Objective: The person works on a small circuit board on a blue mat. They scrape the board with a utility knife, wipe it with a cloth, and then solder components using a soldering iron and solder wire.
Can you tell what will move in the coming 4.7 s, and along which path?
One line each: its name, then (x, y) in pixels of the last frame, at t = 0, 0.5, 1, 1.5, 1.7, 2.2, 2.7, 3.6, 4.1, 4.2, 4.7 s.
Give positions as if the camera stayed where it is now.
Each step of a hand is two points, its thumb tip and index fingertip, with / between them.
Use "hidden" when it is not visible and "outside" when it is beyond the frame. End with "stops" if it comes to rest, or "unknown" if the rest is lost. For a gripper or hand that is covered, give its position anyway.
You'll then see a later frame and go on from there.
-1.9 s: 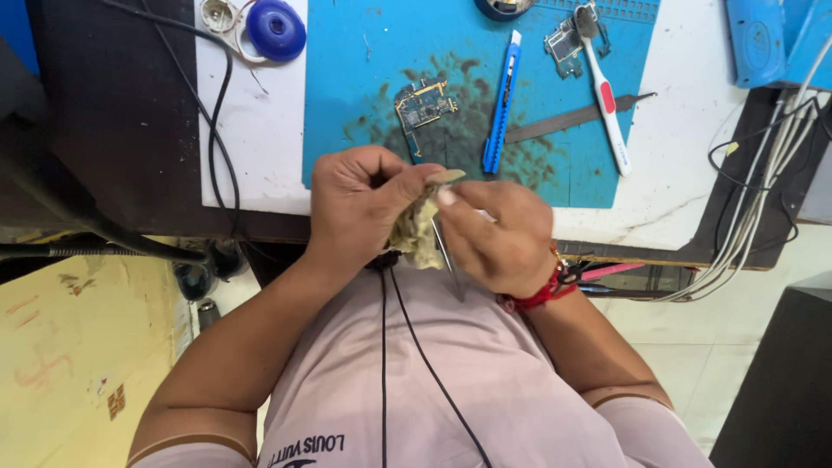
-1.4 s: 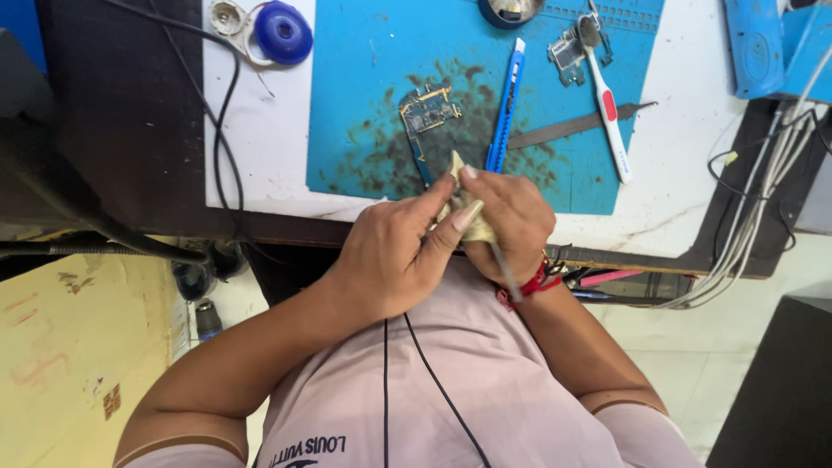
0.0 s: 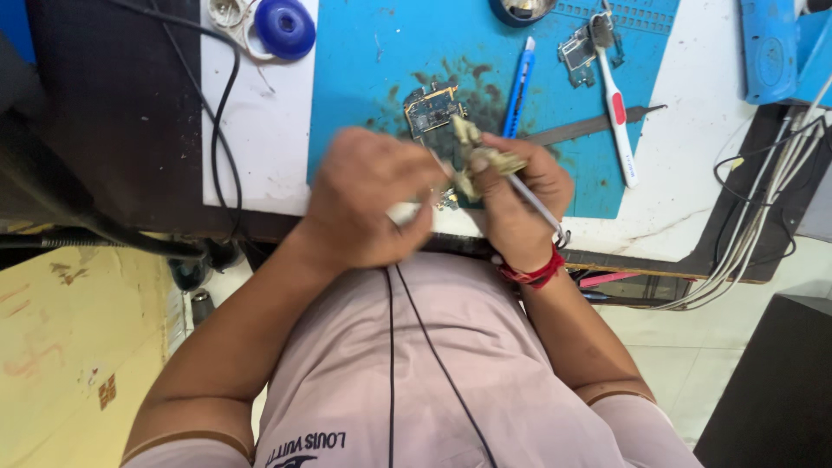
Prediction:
stained yellowish cloth: (478, 153) (439, 153) (442, 151) (446, 147) (446, 150) (441, 152) (442, 151) stops
metal tweezers: (526, 195) (480, 199) (481, 199) (483, 198) (484, 199) (482, 199) (486, 196) (498, 198) (494, 199) (491, 199) (486, 199)
small circuit board with long arm: (433, 109) (439, 104) (443, 103) (446, 104) (448, 107) stops
left hand: (434, 198)/(446, 173) (418, 164)/(417, 94) (426, 161)/(421, 100) (426, 161)/(422, 101) (429, 160)/(425, 100) stops
right hand: (478, 163)/(482, 146) (448, 173)/(446, 147) (450, 167)/(450, 146) (449, 166)/(456, 145) (451, 168)/(453, 145) (447, 167)/(446, 145) (443, 163)/(448, 145) (450, 159)/(458, 144) (453, 163)/(459, 145) (453, 166)/(458, 148) (454, 170)/(457, 150)

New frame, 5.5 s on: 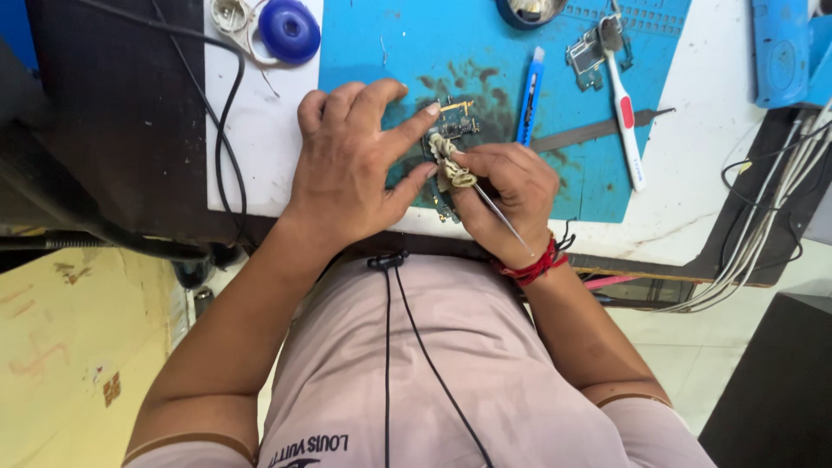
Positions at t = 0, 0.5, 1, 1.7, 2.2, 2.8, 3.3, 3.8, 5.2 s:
stained yellowish cloth: (450, 162) (517, 145) (526, 153) (441, 151) (441, 146) (443, 152) (446, 158) (443, 154) (443, 145)
metal tweezers: (494, 209) (550, 215) (564, 224) (485, 198) (486, 197) (481, 212) (483, 217) (483, 207) (485, 198)
small circuit board with long arm: (452, 122) (439, 132) (446, 153) (432, 136) (434, 130) stops
blue utility knife: (530, 97) (591, 125) (568, 115) stops
left hand: (431, 171)/(435, 113) (417, 176)/(430, 102) (455, 172)/(462, 103) (435, 183)/(424, 84) (432, 181)/(426, 89) (433, 174)/(427, 83) (431, 178)/(425, 90) (433, 179)/(425, 90) (429, 180)/(423, 97)
right hand: (458, 175)/(455, 150) (517, 151)/(534, 149) (528, 163)/(546, 156) (449, 168)/(450, 146) (449, 166)/(446, 140) (454, 173)/(451, 152) (457, 174)/(452, 150) (451, 171)/(449, 146) (447, 161)/(449, 141)

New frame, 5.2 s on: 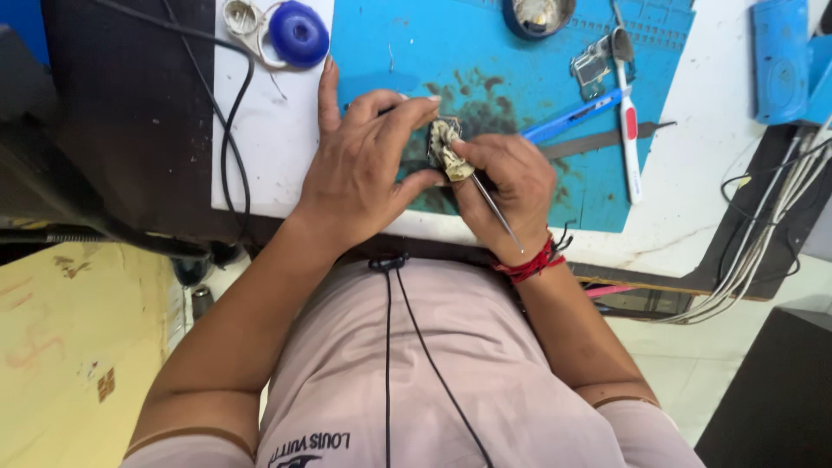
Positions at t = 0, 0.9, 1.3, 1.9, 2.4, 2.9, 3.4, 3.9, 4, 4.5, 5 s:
stained yellowish cloth: (450, 151) (451, 150) (453, 151) (448, 154) (451, 155) (447, 146) (446, 153) (448, 153) (450, 148) (488, 132) (503, 135)
metal tweezers: (490, 204) (492, 203) (502, 202) (496, 201) (500, 204) (489, 198) (491, 205) (494, 203) (500, 197) (539, 193) (552, 198)
left hand: (434, 184)/(431, 102) (437, 185)/(430, 99) (439, 183)/(432, 96) (439, 183)/(431, 98) (443, 183)/(434, 95) (438, 182)/(430, 95) (438, 182)/(432, 93) (441, 182)/(433, 94) (441, 184)/(434, 95) (443, 184)/(437, 92) (458, 166)/(416, 103)
right hand: (453, 167)/(456, 147) (458, 163)/(460, 143) (461, 163)/(464, 144) (457, 166)/(460, 148) (463, 168)/(466, 150) (458, 164)/(459, 142) (455, 170)/(458, 147) (453, 165)/(459, 147) (456, 160)/(460, 143) (492, 137)/(505, 128) (511, 140)/(520, 135)

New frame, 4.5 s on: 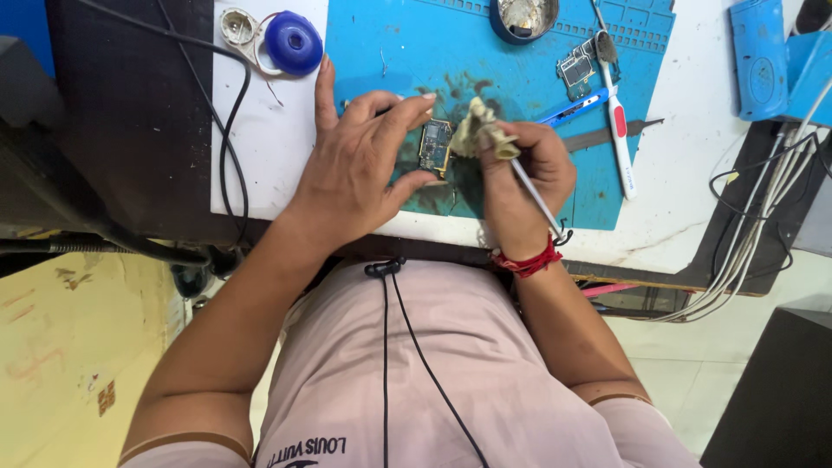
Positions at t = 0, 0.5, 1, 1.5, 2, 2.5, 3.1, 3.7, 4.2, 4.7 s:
stained yellowish cloth: (481, 131) (496, 134) (449, 158) (443, 150) stops
metal tweezers: (532, 190) (545, 195) (501, 207) (486, 197) (479, 203) stops
small circuit board with long arm: (435, 146) (440, 123) (421, 139) stops
left hand: (438, 183)/(430, 92) (453, 165)/(411, 104) (424, 165)/(415, 123) stops
right hand: (485, 136)/(498, 127) (503, 139)/(513, 134) (454, 167)/(461, 155) (453, 171)/(454, 149) (448, 167)/(451, 146) stops

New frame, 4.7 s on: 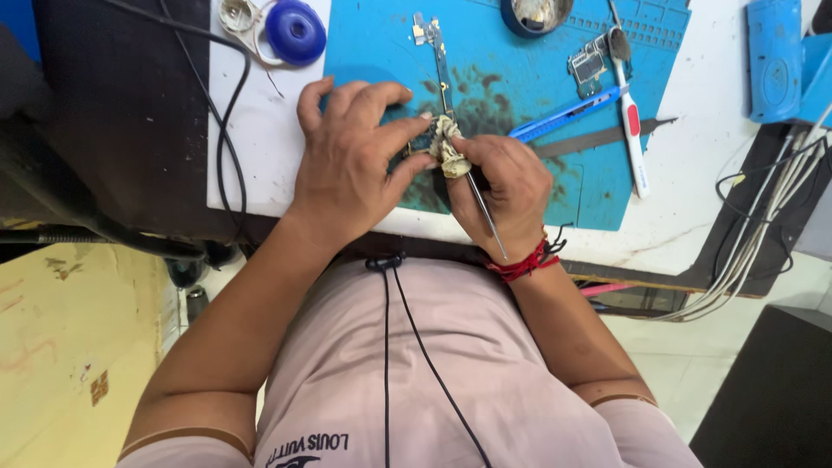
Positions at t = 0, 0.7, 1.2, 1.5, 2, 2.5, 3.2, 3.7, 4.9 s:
stained yellowish cloth: (449, 147) (456, 146) (461, 153) (460, 151) (460, 153) (467, 153) (461, 155) (463, 154) (562, 74)
metal tweezers: (482, 207) (519, 189) (531, 178) (529, 179) (527, 190) (534, 191) (524, 196) (529, 190) (512, 119)
left hand: (430, 164)/(426, 123) (431, 166)/(427, 125) (428, 165)/(431, 128) (428, 163)/(431, 126) (430, 167)/(433, 127) (432, 165)/(435, 127) (431, 168)/(433, 127) (432, 167)/(434, 126) (415, 165)/(425, 100)
right hand: (455, 163)/(460, 145) (458, 153)/(465, 144) (468, 158)/(469, 145) (467, 153)/(468, 139) (470, 163)/(472, 149) (473, 156)/(479, 151) (470, 160)/(475, 151) (467, 158)/(474, 146) (657, 293)/(733, 278)

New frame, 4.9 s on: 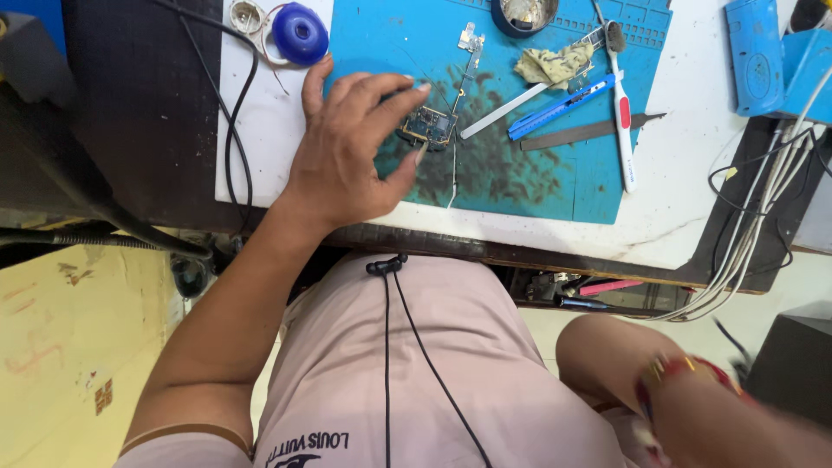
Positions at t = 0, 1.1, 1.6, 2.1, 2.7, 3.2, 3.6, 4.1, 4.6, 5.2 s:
black corded soldering iron: hidden hidden (463, 143) (497, 153) (501, 197) (495, 198) stops
right hand: (648, 275)/(720, 254) (631, 426)/(642, 411) (462, 181)/(502, 136) (472, 141)/(471, 123) (479, 178)/(488, 164) (468, 178)/(481, 173) stops

